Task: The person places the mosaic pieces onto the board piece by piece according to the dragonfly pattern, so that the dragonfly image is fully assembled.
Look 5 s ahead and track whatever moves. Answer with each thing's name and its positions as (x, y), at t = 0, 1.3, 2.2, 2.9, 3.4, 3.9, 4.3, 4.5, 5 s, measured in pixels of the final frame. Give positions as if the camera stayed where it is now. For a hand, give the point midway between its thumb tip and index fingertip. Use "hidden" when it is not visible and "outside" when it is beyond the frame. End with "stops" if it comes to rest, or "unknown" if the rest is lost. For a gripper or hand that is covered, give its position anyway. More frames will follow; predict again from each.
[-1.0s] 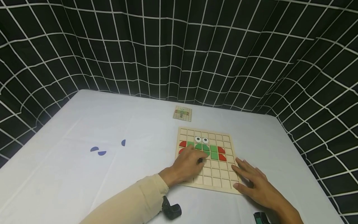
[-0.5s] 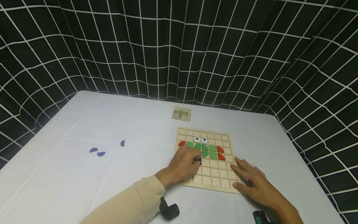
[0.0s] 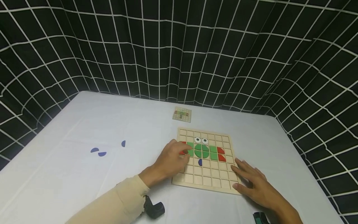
blue semicircle mosaic piece: (102, 154) (102, 154) (105, 154) (108, 151) (127, 146) (149, 145) (168, 145) (177, 147) (195, 151)
left hand: (193, 153) (100, 145) (110, 151) (111, 150) (130, 146) (152, 145) (172, 145) (181, 146) (199, 150)

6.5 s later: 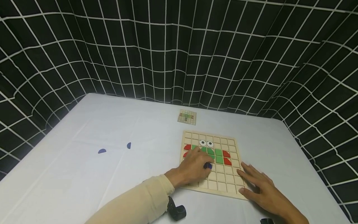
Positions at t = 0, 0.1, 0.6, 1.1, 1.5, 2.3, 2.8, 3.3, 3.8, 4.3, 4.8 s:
blue semicircle mosaic piece: (129, 146) (129, 146) (129, 146) (129, 146) (129, 146) (129, 146) (129, 146) (129, 146) (129, 146) (129, 145) (138, 146)
left hand: (216, 167) (216, 167) (216, 166) (216, 166) (214, 166) (207, 162) (183, 150) (152, 139) (133, 140) (132, 144) (143, 145)

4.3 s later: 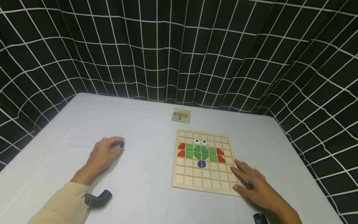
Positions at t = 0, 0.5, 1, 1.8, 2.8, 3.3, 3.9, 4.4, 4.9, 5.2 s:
blue semicircle mosaic piece: (122, 146) (131, 146) (165, 157) (200, 169) (200, 172) stops
left hand: (126, 145) (137, 145) (172, 157) (207, 169) (206, 173) (201, 172) (151, 149) (109, 140) (99, 146) (101, 150)

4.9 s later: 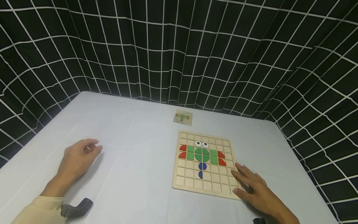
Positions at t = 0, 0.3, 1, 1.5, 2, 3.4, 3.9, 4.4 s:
blue semicircle mosaic piece: (96, 150) (95, 150) (93, 153) (93, 155) (100, 153) (149, 149) (185, 160) (203, 168)
left hand: (102, 145) (103, 148) (101, 153) (100, 154) (105, 154) (153, 150) (190, 160) (210, 170)

